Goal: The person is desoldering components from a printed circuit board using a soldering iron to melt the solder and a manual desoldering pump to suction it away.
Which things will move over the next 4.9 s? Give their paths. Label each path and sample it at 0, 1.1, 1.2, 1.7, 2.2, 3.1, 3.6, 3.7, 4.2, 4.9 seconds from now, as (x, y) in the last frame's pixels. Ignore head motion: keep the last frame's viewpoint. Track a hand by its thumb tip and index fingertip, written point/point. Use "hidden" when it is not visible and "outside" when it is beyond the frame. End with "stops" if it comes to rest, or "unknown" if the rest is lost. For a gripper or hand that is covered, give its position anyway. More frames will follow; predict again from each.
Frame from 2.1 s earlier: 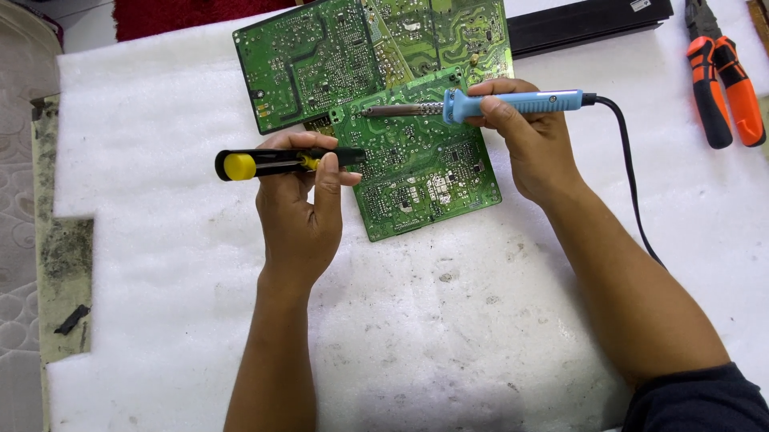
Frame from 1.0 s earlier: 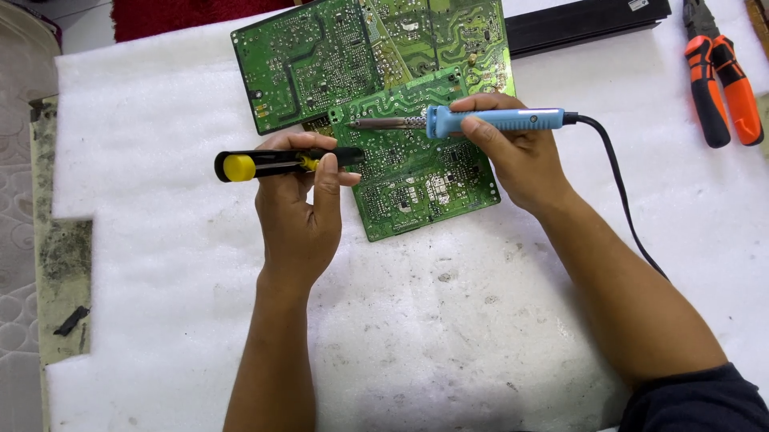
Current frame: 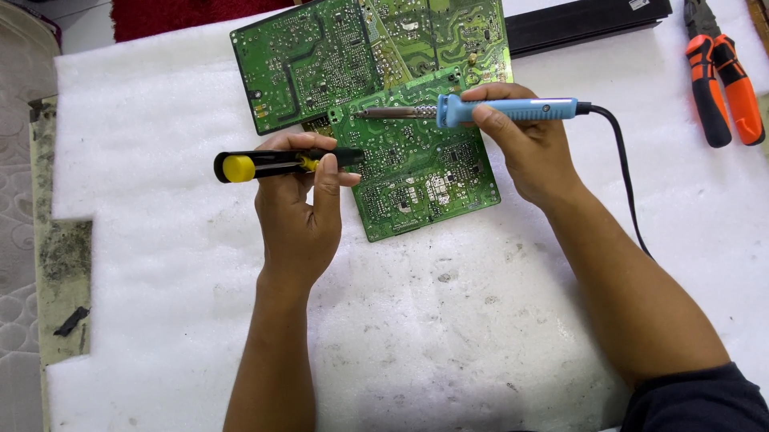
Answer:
blue soldering iron: (464, 112) (495, 100) (489, 101) (536, 80) (559, 75) (553, 94) (566, 82) (566, 82) (572, 78) (543, 77)
right hand: (477, 111)/(469, 99) (509, 93)/(500, 86) (500, 95)/(492, 87) (551, 70)/(543, 65) (574, 65)/(566, 59) (570, 76)/(562, 75) (586, 64)/(576, 67) (587, 65)/(578, 67) (592, 60)/(578, 63) (559, 63)/(549, 62)

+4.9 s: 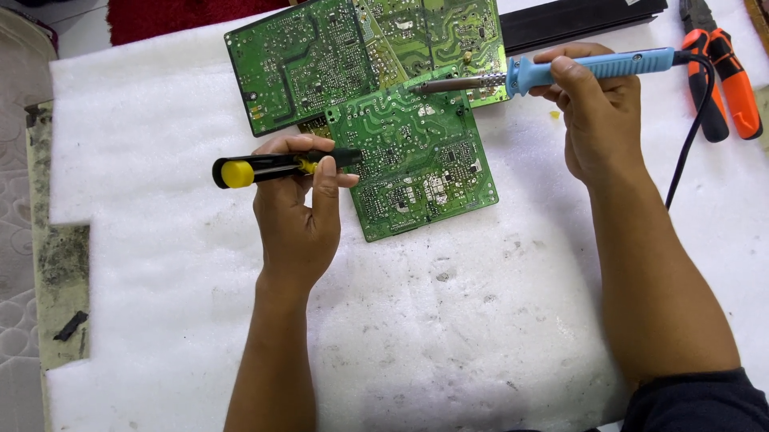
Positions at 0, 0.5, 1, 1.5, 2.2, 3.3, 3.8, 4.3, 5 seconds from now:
blue soldering iron: (538, 74) (526, 83) (518, 88) (489, 104) (464, 119) (456, 127) (469, 120) (463, 124) (451, 149)
black and yellow desoldering pump: (287, 164) (287, 165) (289, 165) (287, 165) (249, 159) stops
left hand: (327, 162)/(318, 148) (329, 162)/(318, 148) (336, 162)/(322, 148) (333, 163)/(318, 148) (289, 152)/(279, 145) (280, 152)/(266, 146) (290, 154)/(277, 146) (286, 151)/(273, 146) (284, 151)/(273, 146)
right hand: (554, 60)/(544, 59) (542, 68)/(530, 69) (533, 74)/(523, 73) (501, 89)/(490, 88) (478, 110)/(466, 107) (468, 119)/(456, 115) (483, 110)/(474, 104) (477, 113)/(465, 109) (461, 136)/(449, 134)

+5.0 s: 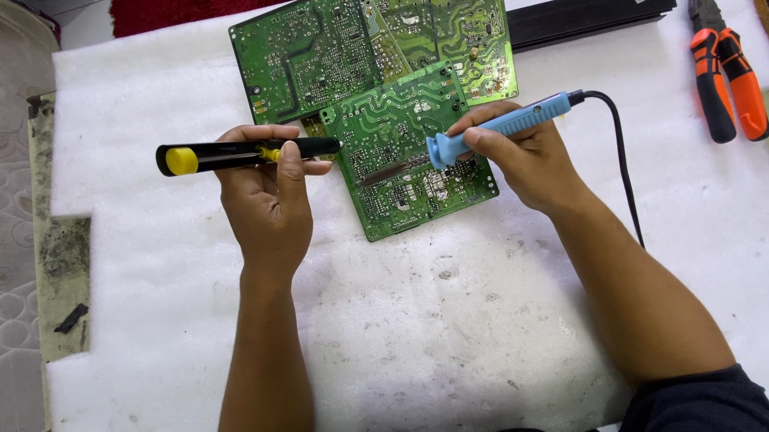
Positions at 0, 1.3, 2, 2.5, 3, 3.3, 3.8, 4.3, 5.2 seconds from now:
blue soldering iron: (457, 145) (524, 102) (486, 110) (456, 126) (476, 141) (523, 111) (529, 103) (522, 101) (555, 95)
black and yellow desoldering pump: (249, 154) (285, 157) (240, 153) (234, 154) (235, 153) (243, 154) (251, 155) (262, 156) (262, 155)
left hand: (288, 145)/(278, 139) (323, 157)/(316, 148) (278, 145)/(267, 142) (273, 145)/(263, 141) (273, 144)/(263, 139) (281, 145)/(271, 140) (289, 147)/(275, 141) (302, 149)/(294, 141) (305, 151)/(289, 139)
right hand: (467, 132)/(454, 131) (538, 87)/(528, 84) (502, 99)/(490, 93) (469, 121)/(457, 114) (487, 128)/(473, 128) (538, 95)/(524, 96) (546, 85)/(534, 86) (537, 85)/(525, 87) (571, 75)/(557, 81)

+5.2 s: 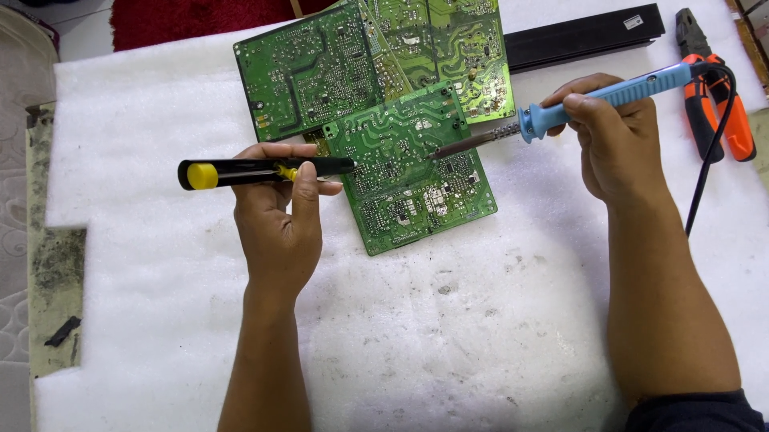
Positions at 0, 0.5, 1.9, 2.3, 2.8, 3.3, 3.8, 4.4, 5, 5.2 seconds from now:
blue soldering iron: (552, 116) (573, 106) (465, 159) (452, 159) (453, 150) (472, 144) (458, 150) (461, 150) (468, 137) (454, 142)
black and yellow desoldering pump: (267, 170) (265, 170) (240, 169) (241, 167) (244, 167) stops
left hand: (309, 167)/(294, 155) (307, 166)/(294, 154) (280, 163)/(267, 155) (277, 161)/(267, 155) (280, 163)/(268, 155) stops
right hand: (567, 98)/(553, 103) (591, 87)/(579, 90) (480, 153)/(469, 146) (467, 158)/(455, 147) (467, 155)/(456, 138) (484, 141)/(475, 132) (471, 149)/(463, 138) (474, 145)/(464, 137) (481, 135)/(471, 125) (469, 143)/(461, 129)

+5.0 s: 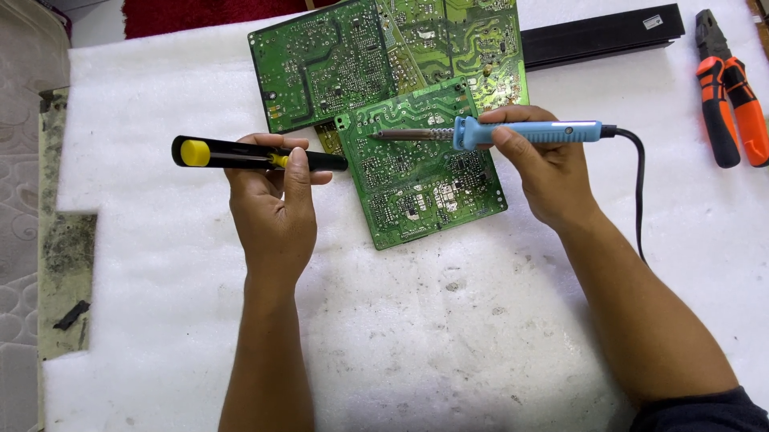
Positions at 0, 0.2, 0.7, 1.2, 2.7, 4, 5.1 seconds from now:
blue soldering iron: (482, 133) (468, 138) (459, 141) (459, 144) (551, 115) (601, 93) (538, 102)
black and yellow desoldering pump: (261, 157) (261, 156) (262, 156) (262, 157) (341, 171) (346, 173) (347, 175)
left hand: (296, 153)/(283, 144) (297, 152)/(284, 145) (298, 152)/(285, 145) (299, 153)/(285, 143) (376, 177)/(363, 156) (382, 180)/(371, 155) (383, 181)/(369, 157)
right hand: (496, 132)/(486, 120) (483, 139)/(476, 125) (473, 144)/(464, 130) (473, 145)/(464, 132) (564, 115)/(556, 101) (614, 88)/(614, 77) (555, 98)/(547, 88)

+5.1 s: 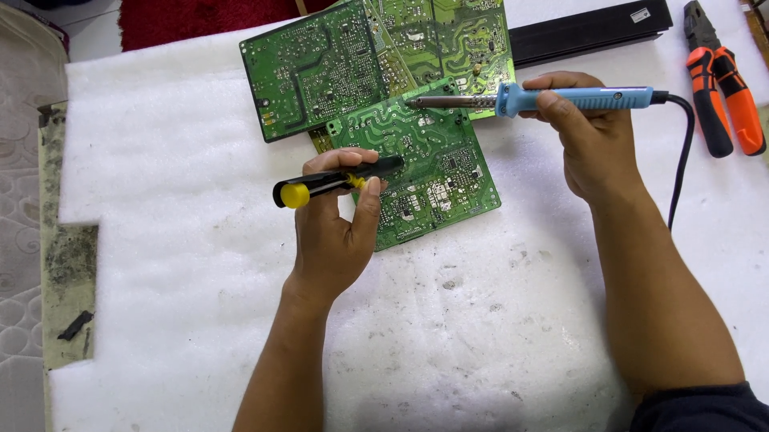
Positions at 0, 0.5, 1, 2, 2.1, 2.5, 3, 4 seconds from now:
blue soldering iron: (526, 100) (507, 105) (492, 111) (506, 117) (506, 114) (493, 130) (552, 123) (525, 128)
black and yellow desoldering pump: (338, 179) (338, 179) (340, 180) (295, 171) stops
left hand: (373, 183)/(359, 160) (373, 184)/(360, 160) (374, 184)/(362, 161) (328, 167)/(316, 151) (329, 167)/(315, 151) (330, 165)/(317, 152) (336, 172)/(324, 151) (338, 174)/(329, 160)
right hand: (542, 95)/(534, 86) (523, 102)/(516, 91) (506, 111)/(500, 97) (517, 111)/(512, 99) (521, 108)/(515, 96) (510, 122)/(501, 112) (567, 112)/(556, 108) (540, 108)/(525, 115)

